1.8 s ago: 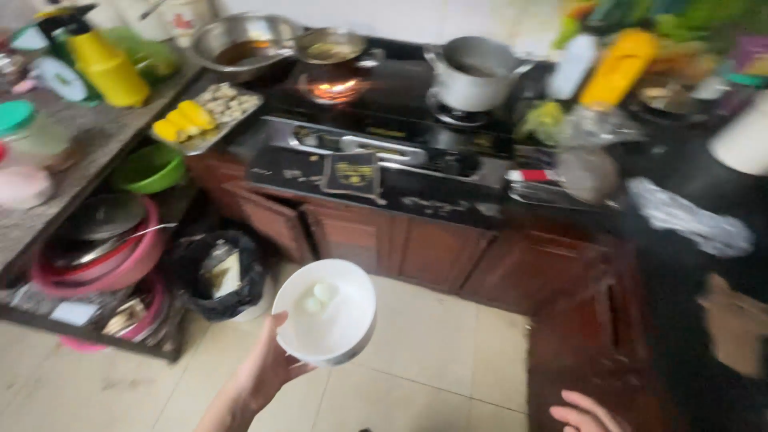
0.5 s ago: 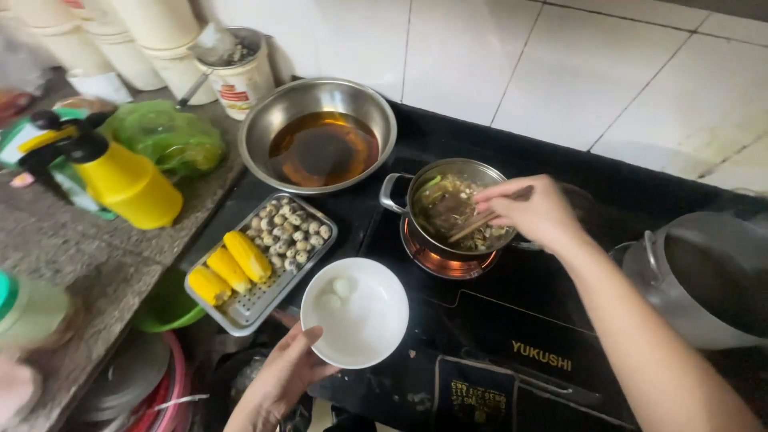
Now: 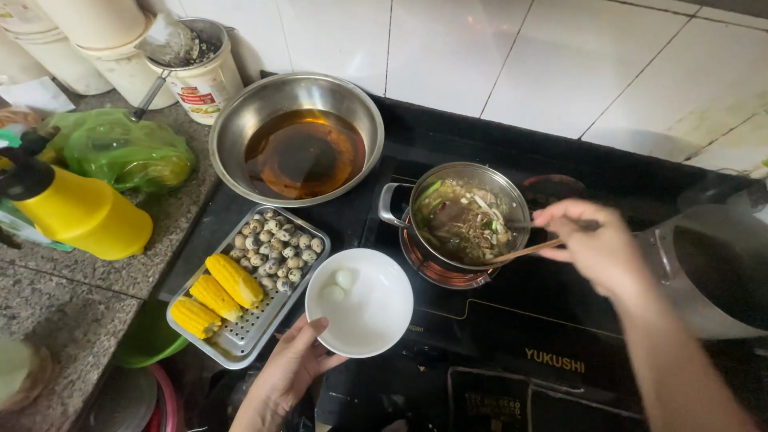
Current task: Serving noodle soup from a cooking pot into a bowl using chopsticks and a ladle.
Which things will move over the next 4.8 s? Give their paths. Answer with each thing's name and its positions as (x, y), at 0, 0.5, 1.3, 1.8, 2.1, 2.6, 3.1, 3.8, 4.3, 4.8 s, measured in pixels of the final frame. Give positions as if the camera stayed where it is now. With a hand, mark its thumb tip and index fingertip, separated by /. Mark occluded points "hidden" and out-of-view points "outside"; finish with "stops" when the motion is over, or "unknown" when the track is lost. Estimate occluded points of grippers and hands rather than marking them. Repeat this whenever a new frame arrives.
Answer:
white ceramic bowl: (359, 302) (357, 297) (363, 297) (359, 295) (353, 298) (356, 295) (356, 290) (380, 245) (392, 246) (407, 250)
pair of wooden chopsticks: (540, 245) (495, 239) (547, 249) (515, 248) (488, 231) (517, 233) (538, 244) (607, 203) (626, 184) (516, 281)
left hand: (328, 319)/(333, 304) (327, 315)/(335, 305) (328, 313)/(336, 300) (326, 306)/(335, 301) (320, 310)/(329, 304) (323, 308)/(333, 299) (321, 302)/(333, 290) (338, 236)/(348, 241) (367, 230)/(363, 247) (361, 245)/(378, 248)
right hand: (550, 219)/(535, 223) (516, 224)/(508, 237) (576, 234)/(575, 233) (531, 231)/(522, 240) (506, 215)/(500, 239) (546, 219)/(545, 223) (583, 250)/(591, 251) (686, 218)/(704, 221) (718, 180)/(747, 195) (546, 272)/(527, 284)

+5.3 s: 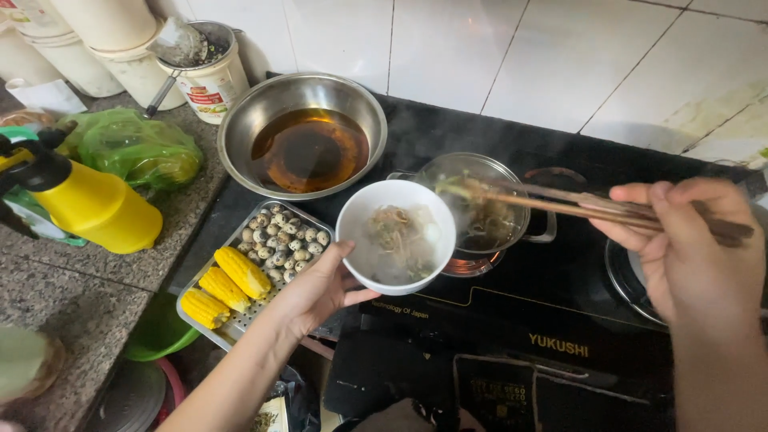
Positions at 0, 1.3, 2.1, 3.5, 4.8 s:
white ceramic bowl: (395, 236) (371, 299) (406, 270) (549, 326) (557, 307)
pair of wooden chopsticks: (594, 209) (512, 222) (572, 193) (718, 363) (629, 262)
left hand: (354, 245)/(367, 239) (335, 308)/(348, 304) (369, 268)/(376, 270) (516, 333)/(522, 329) (440, 351)/(424, 348)
right hand: (658, 187)/(662, 200) (558, 214)/(561, 218) (633, 203)/(652, 188) outside (674, 256)/(672, 246)

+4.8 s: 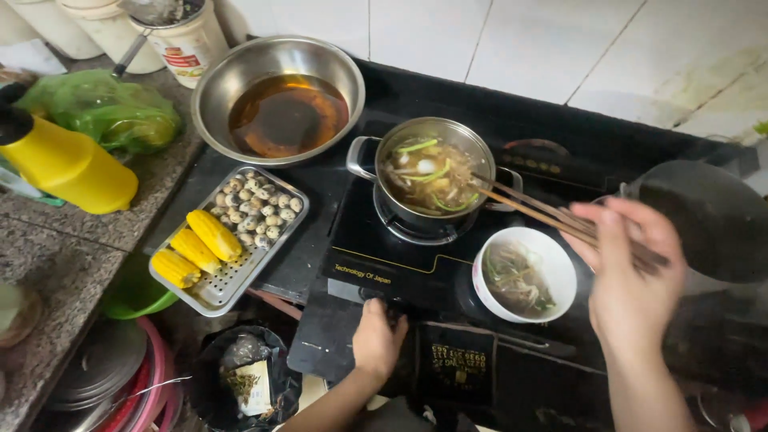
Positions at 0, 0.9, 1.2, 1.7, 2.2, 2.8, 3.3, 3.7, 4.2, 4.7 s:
white ceramic bowl: (524, 275) (524, 275) (524, 275) (524, 275) (524, 275) (524, 275) (518, 270) (466, 302) (364, 263) (360, 268)
pair of wooden chopsticks: (564, 221) (431, 151) (452, 163) (448, 188) (457, 188) (525, 177) (560, 128) (582, 107) (581, 111) (477, 245)
black stove knob: (389, 312) (375, 299) (375, 299) (375, 299) (375, 299) (375, 299) (375, 299) (375, 299) hidden hidden
left hand: (403, 316)/(387, 313) (343, 156)/(342, 153) (354, 152)/(354, 148) (354, 155)/(355, 151) (342, 152)/(345, 157) (383, 272)/(392, 270) (495, 289)/(466, 271) (433, 323)/(436, 304) (339, 290)/(342, 271) (330, 292)/(337, 274)
right hand: (606, 214)/(606, 205) (430, 137)/(427, 128) (462, 145)/(455, 139) (467, 169)/(459, 162) (494, 185)/(502, 178) (587, 196)/(587, 205) (655, 163)/(654, 156) (682, 142)/(688, 142) (669, 152)/(679, 133) (519, 245)/(519, 263)

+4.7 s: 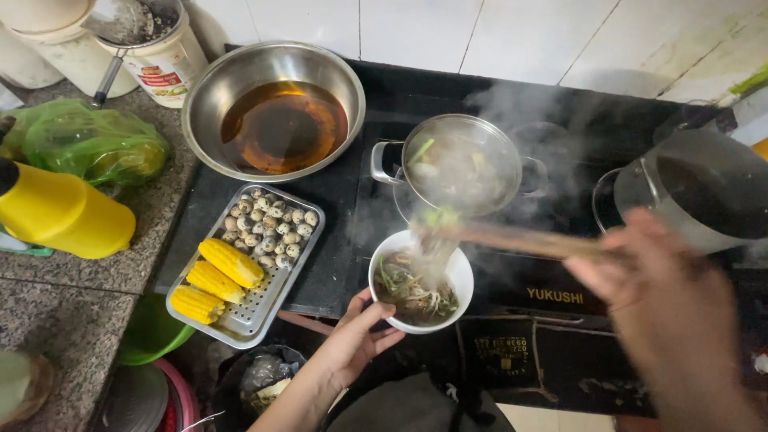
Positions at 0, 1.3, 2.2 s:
white ceramic bowl: (420, 281) (541, 284) (559, 259)
pair of wooden chopsticks: (546, 244) (593, 354) (679, 342)
left hand: (391, 308)/(384, 287) (511, 301)/(510, 285) (535, 308)/(542, 309)
right hand: (595, 240)/(592, 257) (578, 431)/(547, 398) (629, 404)/(614, 376)

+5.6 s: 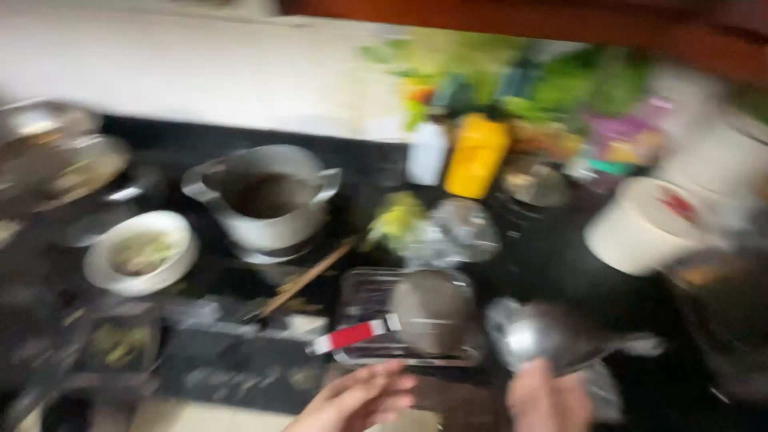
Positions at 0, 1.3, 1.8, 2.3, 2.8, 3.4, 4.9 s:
white ceramic bowl: (142, 253) (142, 249) (85, 272) outside outside outside outside
metal ladle: (558, 338) hidden (26, 133) (74, 153) (85, 180) (49, 189) (47, 155)
left hand: (376, 386)/(396, 369) (96, 268)/(106, 265) (28, 294)/(66, 280) outside outside outside outside

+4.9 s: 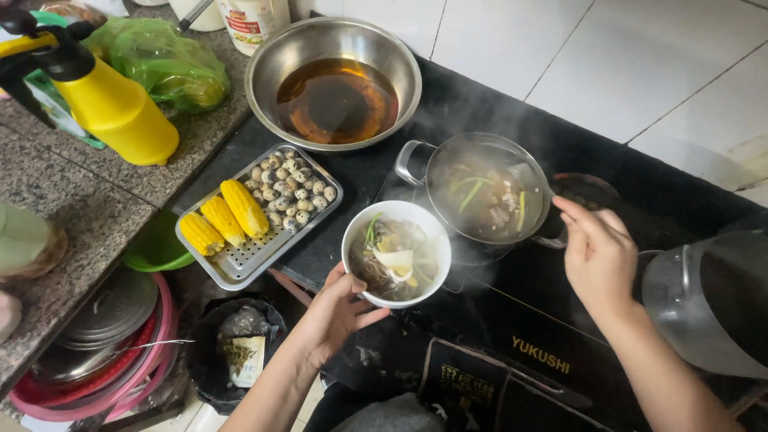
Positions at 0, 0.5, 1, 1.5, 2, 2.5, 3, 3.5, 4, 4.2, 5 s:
white ceramic bowl: (396, 254) (396, 250) (398, 247) (400, 249) (397, 246) (403, 238) (405, 238) (407, 235) (405, 179) (407, 165) (411, 205)
metal ladle: (546, 199) (549, 207) (547, 188) (514, 222) (508, 225) (554, 191) (501, 213) (518, 225) (521, 256) (491, 245) (578, 143)
left hand: (365, 288)/(366, 258) (365, 284)/(366, 254) (366, 279)/(367, 253) (369, 280)/(369, 254) (367, 278)/(366, 249) (368, 270)/(369, 242) (369, 268)/(367, 241) (368, 268)/(372, 239) (355, 189)/(365, 172) (358, 164)/(374, 160) (369, 220)/(375, 205)
right hand: (574, 216)/(557, 202) (606, 245)/(599, 227) (576, 204)/(560, 193) (569, 218)/(555, 216) (562, 239)/(551, 233) (640, 213)/(630, 204) (589, 219)/(567, 212) (590, 275)/(573, 258) (601, 291)/(582, 269) (558, 269)/(534, 253) (666, 176)/(644, 153)

